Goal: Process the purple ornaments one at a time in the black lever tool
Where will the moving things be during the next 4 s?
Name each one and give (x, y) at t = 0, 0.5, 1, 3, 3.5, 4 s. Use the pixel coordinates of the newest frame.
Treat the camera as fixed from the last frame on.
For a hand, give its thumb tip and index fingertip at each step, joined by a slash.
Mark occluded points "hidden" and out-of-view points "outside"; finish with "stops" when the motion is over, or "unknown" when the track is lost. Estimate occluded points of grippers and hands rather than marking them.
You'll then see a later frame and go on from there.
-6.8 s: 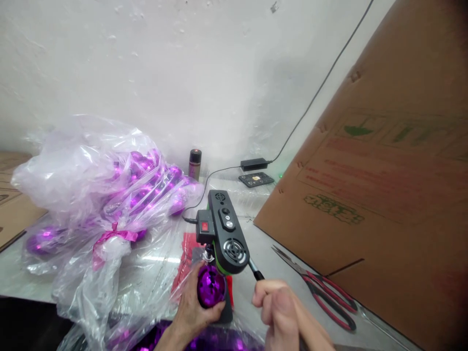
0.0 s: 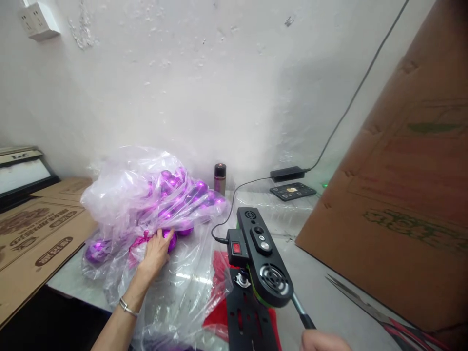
purple faceted ball ornament: (167, 240) (176, 246) hidden (250, 321) stops
left hand: (162, 252)/(171, 231) (175, 247)/(175, 235) unknown

